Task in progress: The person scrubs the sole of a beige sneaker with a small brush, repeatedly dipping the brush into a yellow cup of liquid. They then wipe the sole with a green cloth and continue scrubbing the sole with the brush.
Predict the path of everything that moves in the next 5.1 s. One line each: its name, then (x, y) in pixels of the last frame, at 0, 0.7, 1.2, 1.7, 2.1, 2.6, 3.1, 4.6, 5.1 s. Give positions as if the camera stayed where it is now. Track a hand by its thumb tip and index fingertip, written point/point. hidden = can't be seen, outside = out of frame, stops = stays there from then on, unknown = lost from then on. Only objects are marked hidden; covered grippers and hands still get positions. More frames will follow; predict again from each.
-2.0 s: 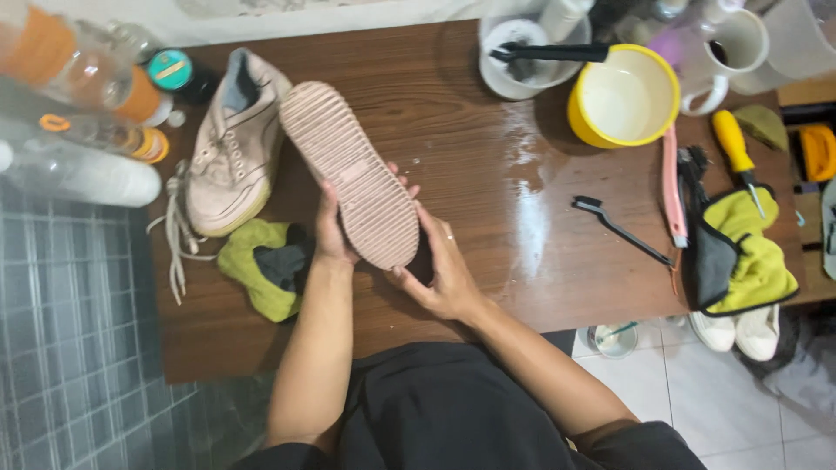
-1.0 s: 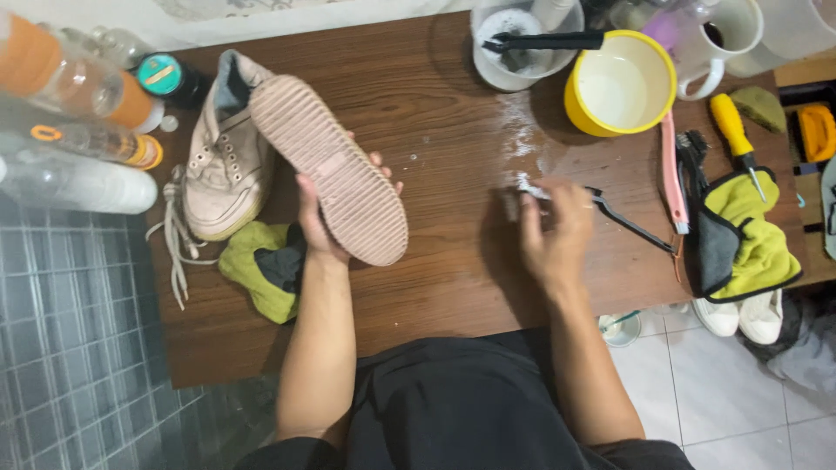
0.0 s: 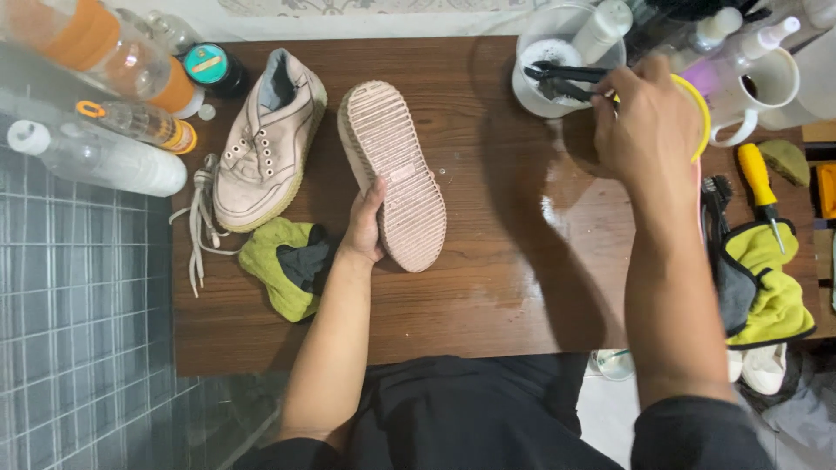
beige sneaker with ribbed pink sole: (393, 175) (388, 164) (374, 163) (373, 164) (381, 167) stops
small thin black brush: (601, 95) (601, 114) (486, 208) (472, 217) (483, 212) (489, 205) (492, 196) (461, 206) (455, 212)
left hand: (381, 182)/(412, 164) (385, 179)/(398, 151) (397, 175)/(386, 148) (401, 183)/(379, 146) (413, 186)/(384, 147) (413, 182)/(389, 141) (408, 182)/(391, 145) stops
right hand: (602, 97)/(608, 91) (581, 128)/(570, 115) (467, 226)/(469, 222) (452, 236)/(457, 232) (453, 236)/(460, 234) (457, 229)/(463, 231) (460, 220)/(465, 222) (446, 217)/(453, 221) (440, 223)/(447, 226)

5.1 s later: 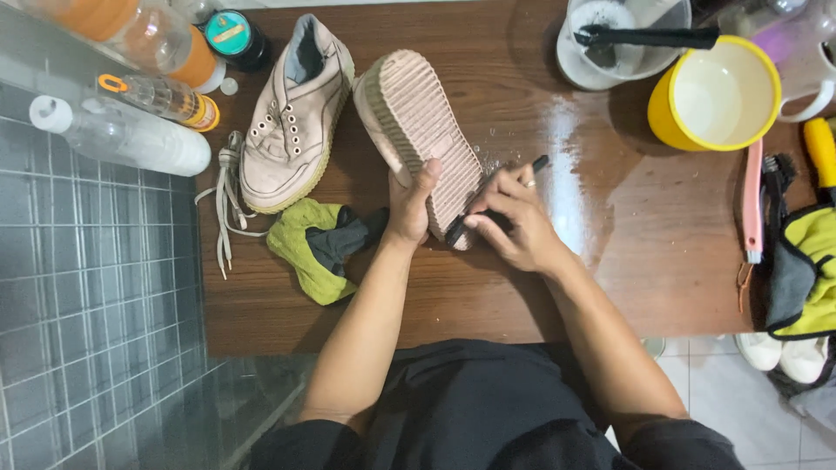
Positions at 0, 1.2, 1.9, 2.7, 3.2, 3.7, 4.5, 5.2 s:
small thin black brush: (498, 198) (506, 186) (546, 173) (511, 220) (530, 219) (527, 214) (535, 210) (543, 206)
right hand: (476, 209)/(483, 212) (481, 196)/(488, 199) (512, 186)/(520, 189) (485, 223)/(494, 227) (492, 239)/(501, 237) (492, 233)/(500, 229) (495, 233)/(504, 229) (499, 228)/(508, 226)

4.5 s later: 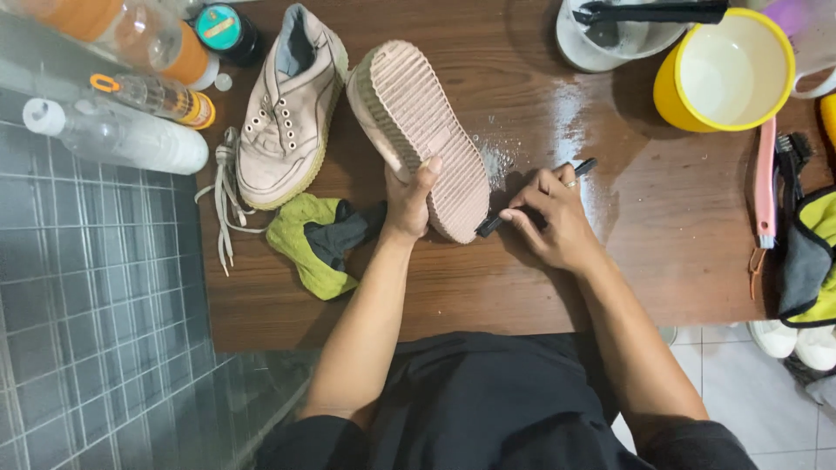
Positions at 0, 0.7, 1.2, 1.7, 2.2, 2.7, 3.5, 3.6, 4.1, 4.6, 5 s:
small thin black brush: (536, 197) (544, 193) (548, 184) (546, 177) (551, 163) (550, 150) (538, 148) (498, 186) (596, 157) (699, 45) (680, 5)
left hand: (452, 157)/(412, 107) (453, 155)/(415, 103) (449, 157)/(419, 109) (451, 159)/(415, 108) (453, 156)/(421, 109) (442, 158)/(417, 111) (441, 156)/(412, 112) (440, 158)/(413, 116) (397, 155)/(445, 128) (372, 147)/(442, 119) (401, 165)/(413, 103)
right hand: (494, 221)/(504, 217) (499, 216)/(508, 214) (503, 207)/(510, 207) (500, 199)/(507, 203) (503, 185)/(511, 189) (503, 171)/(513, 178) (498, 168)/(503, 176) (475, 196)/(484, 198) (586, 156)/(575, 160) (687, 49)/(677, 26) (656, 19)/(642, 11)

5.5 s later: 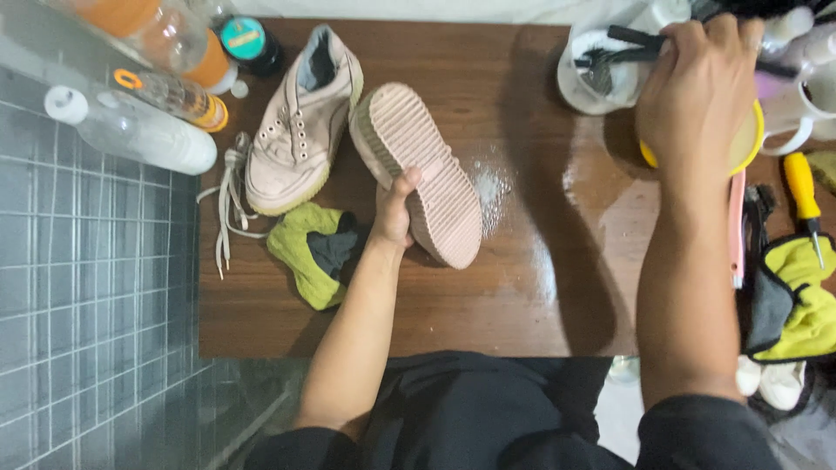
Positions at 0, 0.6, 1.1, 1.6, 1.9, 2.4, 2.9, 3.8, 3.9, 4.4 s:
beige sneaker with ribbed pink sole: (417, 174) (411, 173) (415, 173) (408, 172) (405, 175) (419, 180) (420, 179) (406, 169) (412, 178) (403, 142)
small thin black brush: (703, 52) (519, 164) (510, 179) (490, 198) (486, 204) (523, 180) (523, 176) (483, 196) (518, 174) (479, 164)
left hand: (416, 174)/(424, 134) (429, 167)/(404, 139) (428, 166)/(400, 133) (433, 169)/(404, 133) (428, 172)/(400, 139) (436, 170)/(402, 129) (437, 172)/(406, 131) (423, 165)/(392, 130) (427, 164)/(391, 125) (419, 130)/(387, 95)
right hand: (673, 56)/(666, 52) (483, 167)/(495, 190) (484, 179)/(496, 204) (468, 193)/(480, 220) (466, 196)/(479, 223) (492, 173)/(500, 203) (492, 172)/(503, 201) (459, 191)/(471, 217) (486, 169)/(494, 196) (455, 158)/(467, 181)

